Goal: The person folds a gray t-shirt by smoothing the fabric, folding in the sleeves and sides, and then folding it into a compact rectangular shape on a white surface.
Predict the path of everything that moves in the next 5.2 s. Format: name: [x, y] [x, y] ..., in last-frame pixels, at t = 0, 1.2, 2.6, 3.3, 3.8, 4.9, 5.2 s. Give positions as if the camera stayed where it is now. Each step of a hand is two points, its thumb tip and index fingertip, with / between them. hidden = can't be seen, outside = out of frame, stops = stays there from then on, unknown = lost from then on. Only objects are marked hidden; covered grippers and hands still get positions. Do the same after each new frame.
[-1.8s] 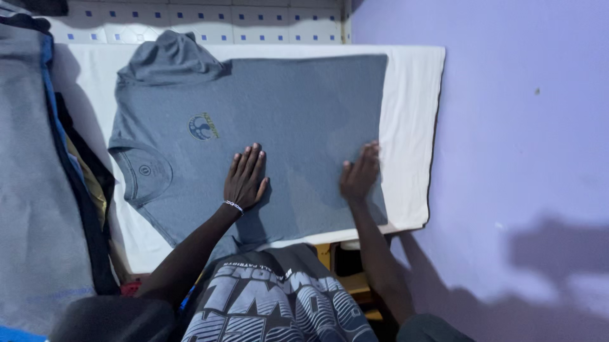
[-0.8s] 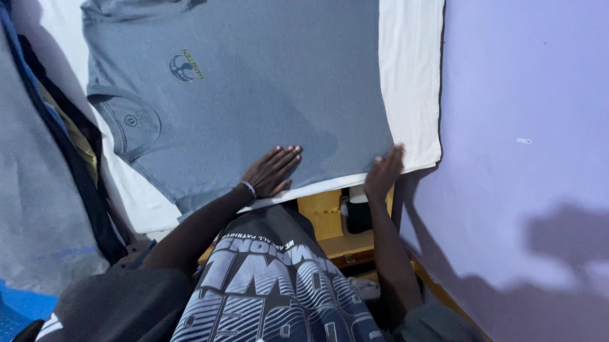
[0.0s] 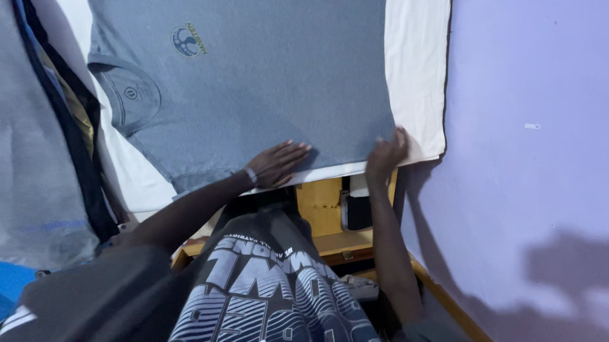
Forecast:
left hand: [294, 175]/[306, 153] [292, 136]/[295, 108] [177, 97]/[137, 82] [152, 19]/outside outside outside outside
right hand: [380, 141]/[394, 129] [291, 128]/[290, 97] [264, 93]/[267, 66] stops

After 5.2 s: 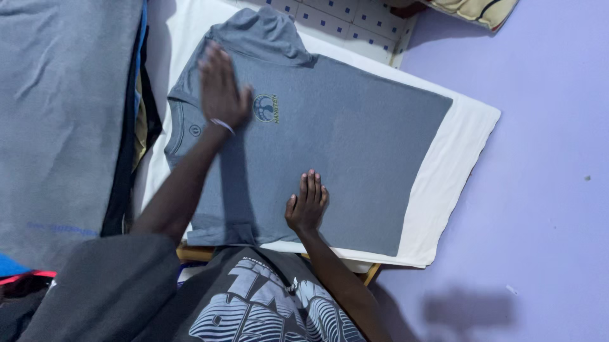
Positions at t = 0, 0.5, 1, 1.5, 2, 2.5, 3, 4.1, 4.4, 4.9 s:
left hand: [246, 80]/[221, 50] [320, 90]/[322, 54] [342, 123]/[361, 100] [366, 134]/[387, 114] [416, 116]/[437, 92] [368, 146]/[384, 121] [247, 188]/[253, 163] [207, 198]/[199, 170] [201, 207]/[195, 181] [197, 220]/[210, 207]
right hand: [295, 196]/[306, 175] [291, 197]/[303, 176] [290, 196]/[302, 175] [293, 196]/[304, 175] [291, 197]/[301, 181] [291, 198]/[302, 178] [295, 198]/[307, 178] [277, 257]/[286, 236] [264, 245]/[272, 231] [215, 242]/[214, 220]

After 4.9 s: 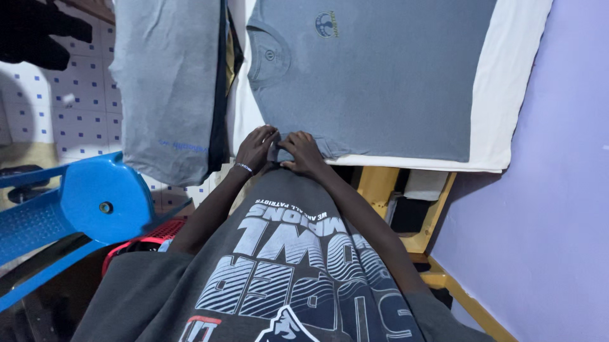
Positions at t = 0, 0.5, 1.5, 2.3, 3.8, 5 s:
gray t-shirt with chest logo: [364, 68] [362, 67] [363, 57] [361, 60] [359, 55] [353, 46]
left hand: [265, 145]/[275, 132] [266, 145]/[277, 129] [275, 130]/[273, 128] [275, 122]/[270, 118] [277, 120]/[268, 116] [313, 107]/[321, 88]
right hand: [283, 167]/[280, 144] [298, 168]/[290, 154] [313, 124]/[316, 120] [339, 119]/[347, 112] [346, 118]/[354, 119] [322, 113]/[327, 91]

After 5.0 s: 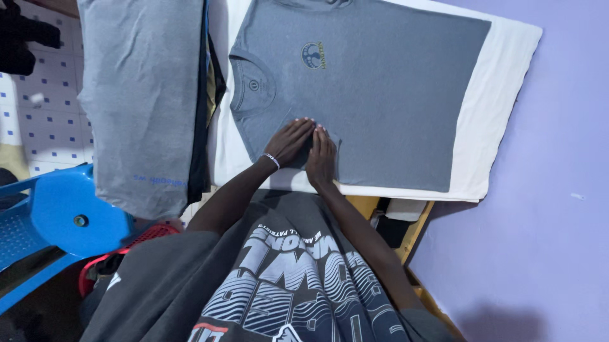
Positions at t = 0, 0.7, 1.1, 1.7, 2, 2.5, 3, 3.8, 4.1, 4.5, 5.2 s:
gray t-shirt with chest logo: [350, 95] [350, 95] [350, 95] [350, 95] [350, 95] [350, 95] [350, 95] [344, 77] [339, 69] [343, 66] [350, 62]
left hand: [303, 142]/[311, 124] [283, 139]/[281, 109] [313, 145]/[316, 119] [308, 148]/[311, 122] [295, 143]/[296, 114] [278, 132]/[276, 101] [267, 125]/[268, 98] outside outside outside outside
right hand: [311, 150]/[318, 130] [321, 146]/[339, 130] [311, 135]/[319, 115] [304, 135]/[315, 114] [307, 135]/[322, 118] [309, 138]/[328, 122] [315, 140]/[329, 124] [294, 6]/outside outside outside [280, 32]/[283, 36]

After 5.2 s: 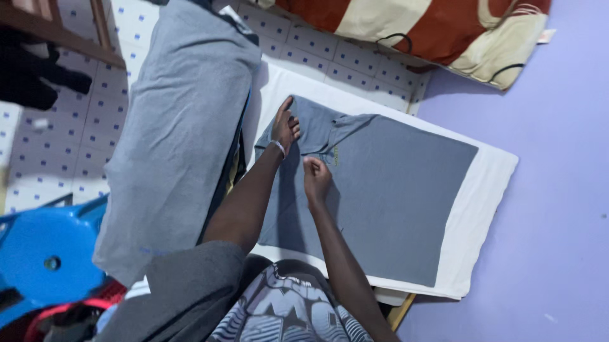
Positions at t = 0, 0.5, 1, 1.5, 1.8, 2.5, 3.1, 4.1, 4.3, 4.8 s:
gray t-shirt with chest logo: [362, 192] [357, 194] [352, 198] [351, 198] [350, 200] [351, 197] [352, 198] [352, 199] [353, 198] [355, 203]
left hand: [289, 113]/[291, 100] [288, 115]/[289, 101] [289, 103]/[291, 108] [287, 109]/[285, 110] [290, 108]/[286, 114] [294, 124]/[285, 109] [293, 137]/[283, 109] [302, 165]/[301, 141] [308, 155]/[309, 131] [307, 144]/[304, 117]
right hand: [306, 161]/[307, 162] [298, 146]/[295, 147] [307, 164]/[308, 164] [346, 126]/[351, 123] [355, 131]/[360, 136] [353, 125]/[358, 133] [361, 140]/[366, 130] [351, 152]/[368, 133] [351, 157]/[369, 141] [354, 159]/[364, 142]

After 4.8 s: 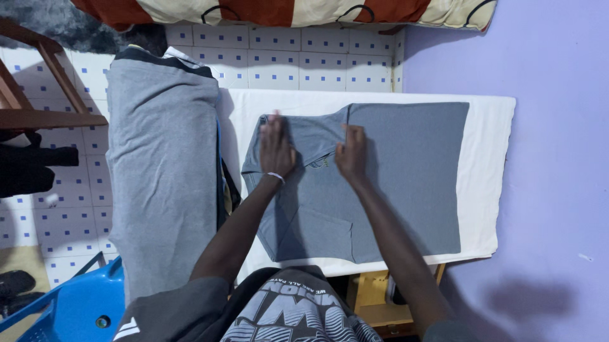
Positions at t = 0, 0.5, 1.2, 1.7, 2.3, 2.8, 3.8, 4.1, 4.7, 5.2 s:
left hand: [289, 143]/[279, 118] [311, 170]/[320, 149] [294, 149]/[280, 122] [304, 152]/[295, 124] [284, 135]/[261, 110] [309, 168]/[304, 143] [309, 206]/[302, 180] [313, 249]/[315, 225] [310, 265]/[308, 242] [330, 278]/[329, 261]
right hand: [340, 145]/[344, 126] [326, 140]/[342, 118] [315, 144]/[337, 122] [316, 141]/[337, 121] [315, 139]/[339, 115] [305, 146]/[312, 122] [326, 176]/[341, 153] [316, 244]/[324, 224] [337, 266]/[354, 247] [369, 285]/[375, 267]

